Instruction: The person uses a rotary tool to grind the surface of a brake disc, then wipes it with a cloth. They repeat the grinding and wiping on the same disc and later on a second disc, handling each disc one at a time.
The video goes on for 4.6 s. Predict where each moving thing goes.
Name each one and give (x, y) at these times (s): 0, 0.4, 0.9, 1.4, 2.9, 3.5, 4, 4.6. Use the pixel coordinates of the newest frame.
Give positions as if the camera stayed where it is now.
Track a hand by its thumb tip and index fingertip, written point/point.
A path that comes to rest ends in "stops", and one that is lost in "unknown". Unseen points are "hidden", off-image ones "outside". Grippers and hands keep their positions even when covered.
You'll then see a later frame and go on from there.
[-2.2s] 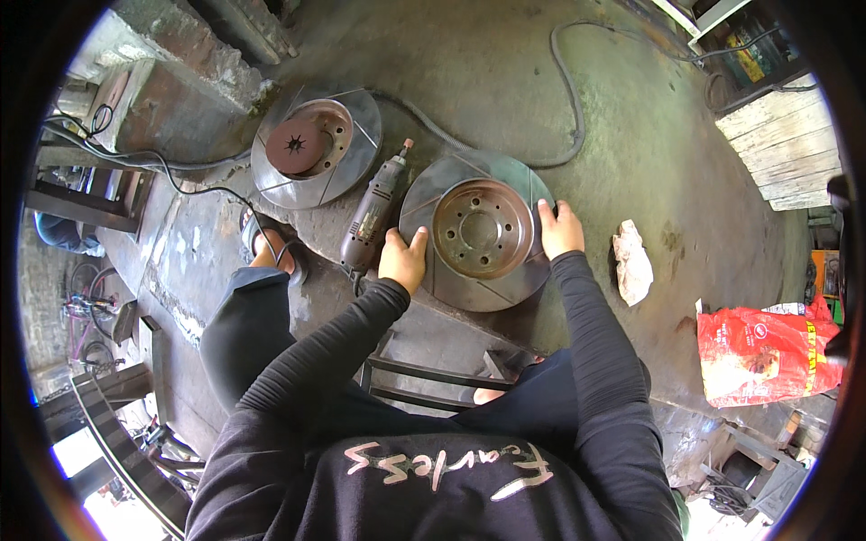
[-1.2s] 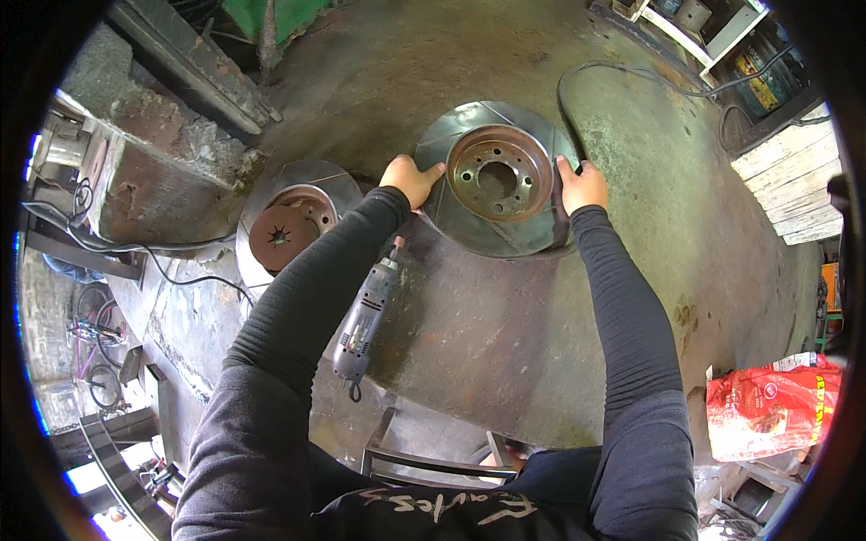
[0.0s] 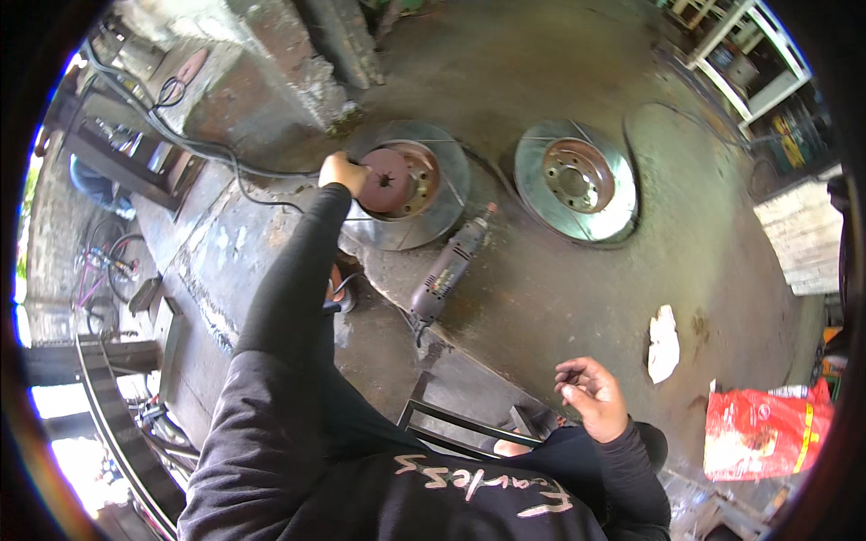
slotted metal brake disc: (402, 184) (402, 184) (402, 184) (406, 187) (543, 312) (525, 304) (516, 292) (550, 338)
reddish-brown sanding disc: (384, 180) (527, 168) (553, 183) stops
left hand: (366, 169)/(348, 157) (502, 148)/(494, 143) (413, 145)/(394, 134) (348, 169)/(338, 186) (527, 355)/(499, 324) (499, 347)/(472, 320) (485, 336)/(476, 302) (506, 386)/(533, 347)
right hand: (559, 386)/(556, 367) (533, 382)/(533, 368) (529, 367)/(525, 357) (460, 155)/(480, 151) (603, 294)/(577, 275) (600, 272)/(571, 261) (596, 275)/(563, 261) (666, 219)/(649, 188)

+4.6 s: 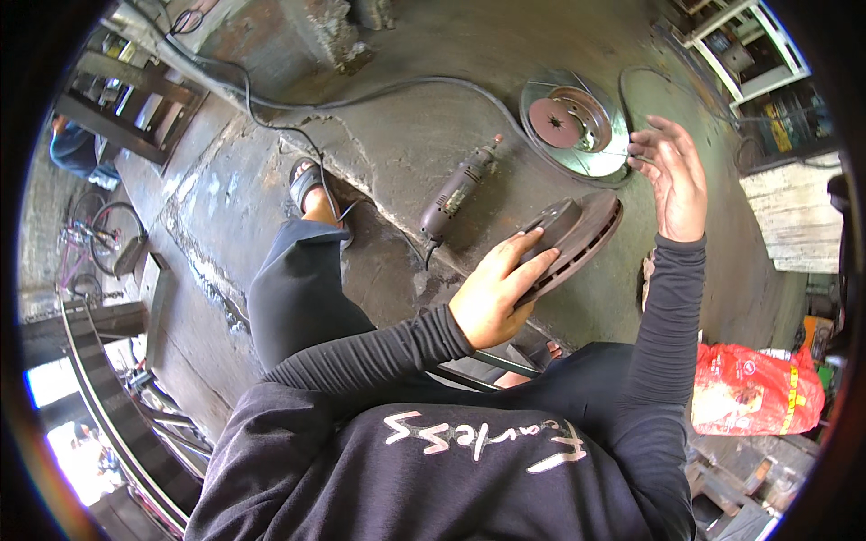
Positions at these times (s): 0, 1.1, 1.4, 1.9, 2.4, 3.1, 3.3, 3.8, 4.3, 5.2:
slotted metal brake disc: (566, 243) (579, 227) (583, 224) (572, 236) (555, 236) (535, 225) (539, 224) (551, 252) (555, 262) (561, 238)
gray corded rotary tool: (457, 192) (468, 197) (433, 150) (798, 251) (644, 386) (556, 328) (587, 303) (581, 265) (576, 254) (559, 348)
left hand: (522, 296)/(552, 250) (551, 312)/(560, 288) (554, 306)/(563, 281) (529, 279)/(549, 233) (513, 255)/(527, 207) (495, 255)/(492, 201) (498, 252)/(501, 199) (514, 273)/(531, 223) (418, 390)/(415, 359) (534, 257)/(549, 205)
right hand: (664, 141)/(648, 119) (451, 182)/(494, 170) (419, 133)/(465, 119) unknown

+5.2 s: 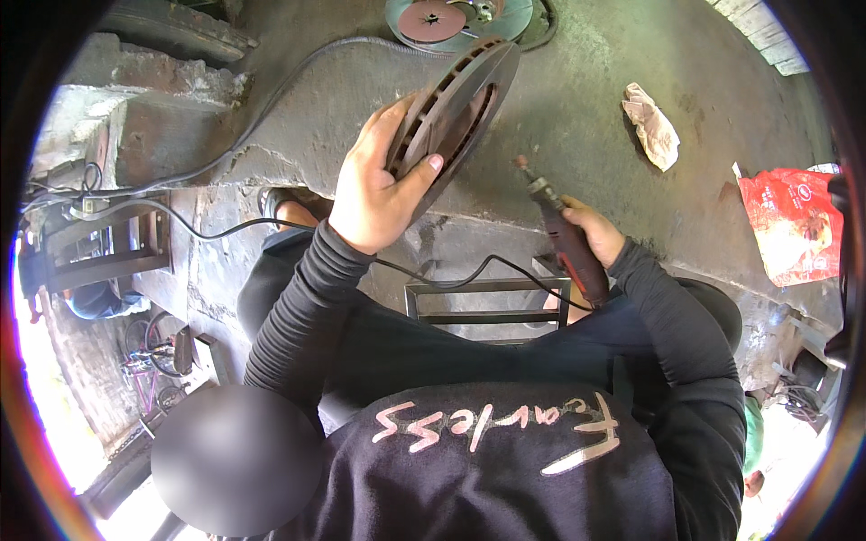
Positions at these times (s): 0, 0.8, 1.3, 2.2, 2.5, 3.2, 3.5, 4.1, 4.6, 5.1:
slotted metal brake disc: (451, 124) (445, 126) (445, 123) (443, 123) (444, 124) (449, 125) (443, 125) (427, 128) (431, 126) (435, 135)
gray corded rotary tool: (570, 243) (629, 213) (687, 215) (704, 215) (729, 208) (706, 152) (651, 188) (582, 226) (529, 234) (513, 236)
left hand: (432, 162)/(412, 101) (425, 148)/(398, 92) (424, 146)/(396, 92) (419, 142)/(394, 89) (426, 147)/(401, 93) (432, 148)/(407, 91) (420, 149)/(398, 96) (402, 164)/(373, 108) (412, 168)/(381, 109) (408, 185)/(375, 123)
right hand: (563, 207)/(546, 206) (687, 189)/(596, 131) (758, 179)/(685, 127) (751, 211)/(715, 150) (769, 208)/(751, 151) (759, 146)/(702, 105) (687, 151)/(637, 126) (588, 184)/(559, 206) (506, 205)/(507, 216) (489, 209)/(489, 224)

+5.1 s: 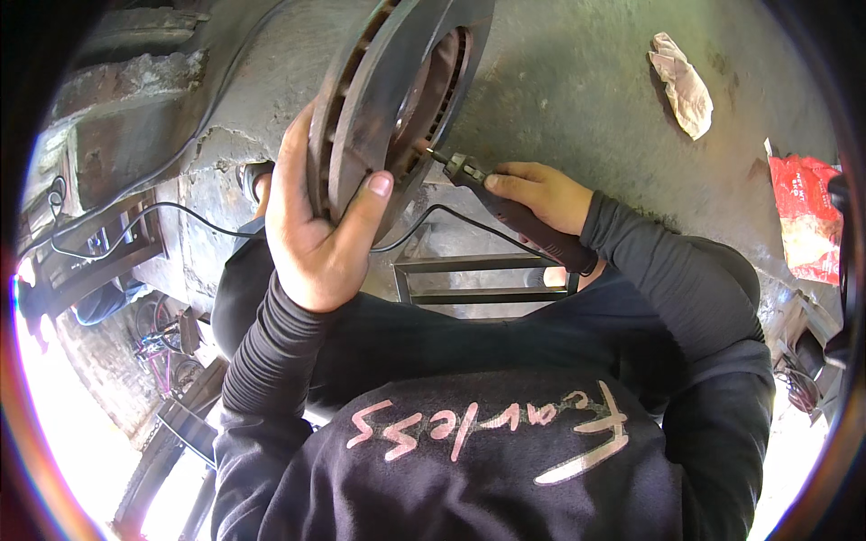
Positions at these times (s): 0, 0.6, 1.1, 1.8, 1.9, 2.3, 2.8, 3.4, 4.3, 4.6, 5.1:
slotted metal brake disc: (403, 105) (389, 97) (389, 93) (397, 95) (395, 95) (391, 93) (389, 92) (400, 95) (396, 94) (393, 92) (390, 91)
gray corded rotary tool: (517, 214) (491, 210) (487, 206) (485, 204) (489, 199) (493, 188) (496, 180) (495, 178) (487, 201) (492, 194) (498, 186)
left hand: (372, 178)/(316, 101) (360, 191)/(276, 129) (368, 204)/(267, 138) (381, 220)/(271, 143) (377, 216)/(270, 143) (370, 209)/(265, 137) (365, 201)/(267, 133) (386, 217)/(273, 144) (379, 214)/(272, 139) (373, 209)/(268, 139) (366, 202)/(267, 135)
right hand: (487, 184)/(488, 196) (487, 230)/(478, 198) (487, 230)/(475, 196) (487, 227)/(473, 196) (489, 225)/(476, 192) (490, 208)/(479, 177) (492, 207)/(483, 177) (496, 204)/(486, 172) (494, 227)/(479, 191) (497, 222)/(485, 184) (500, 213)/(490, 177)

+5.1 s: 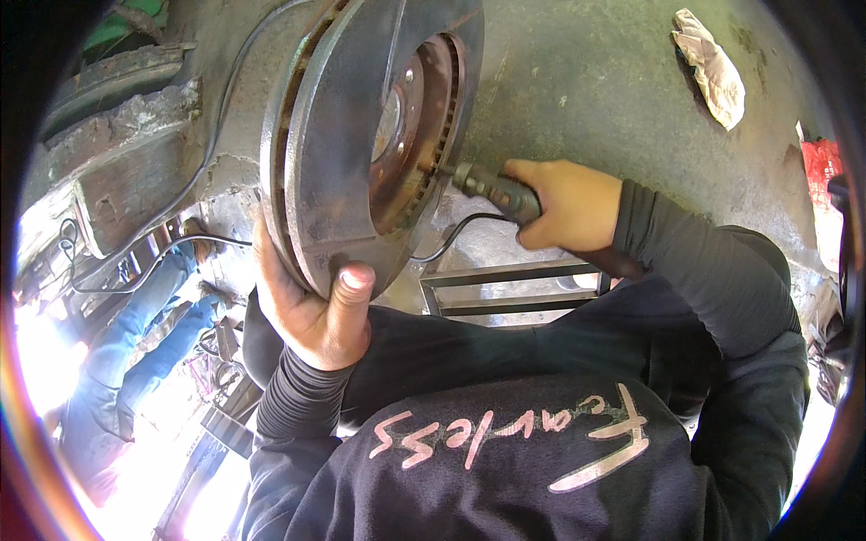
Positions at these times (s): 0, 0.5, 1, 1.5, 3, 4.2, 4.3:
gray corded rotary tool: (518, 202) (521, 205) (519, 207) (521, 212) (519, 186) (506, 190) (505, 190)

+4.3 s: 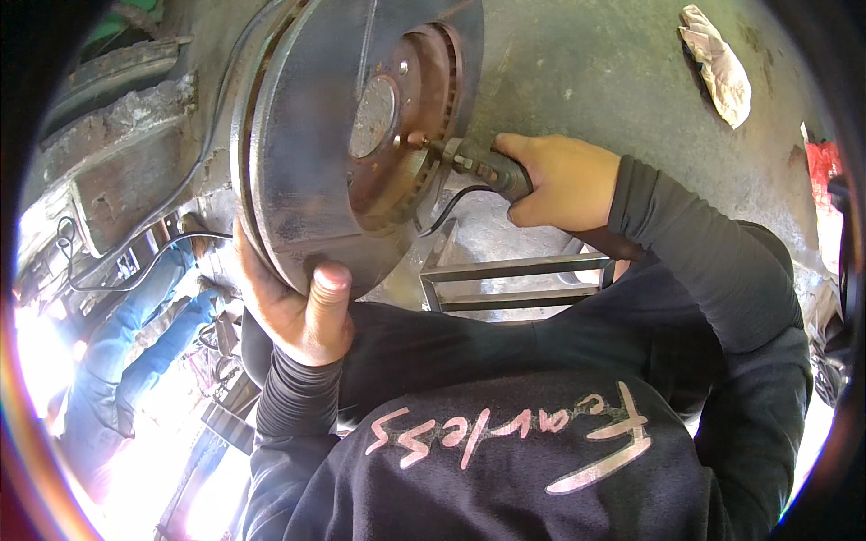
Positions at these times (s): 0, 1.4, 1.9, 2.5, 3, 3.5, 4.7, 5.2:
gray corded rotary tool: (509, 179) (498, 190) (503, 179) (500, 173) (496, 192) (493, 204) stops
left hand: (337, 278)/(242, 189) (326, 268)/(241, 182) stops
right hand: (520, 216)/(499, 173) (511, 216)/(489, 171) (513, 210)/(492, 167) (509, 209)/(491, 165) (507, 219)/(491, 177) (507, 233)/(486, 185) (502, 227)/(484, 182) (504, 223)/(484, 181)

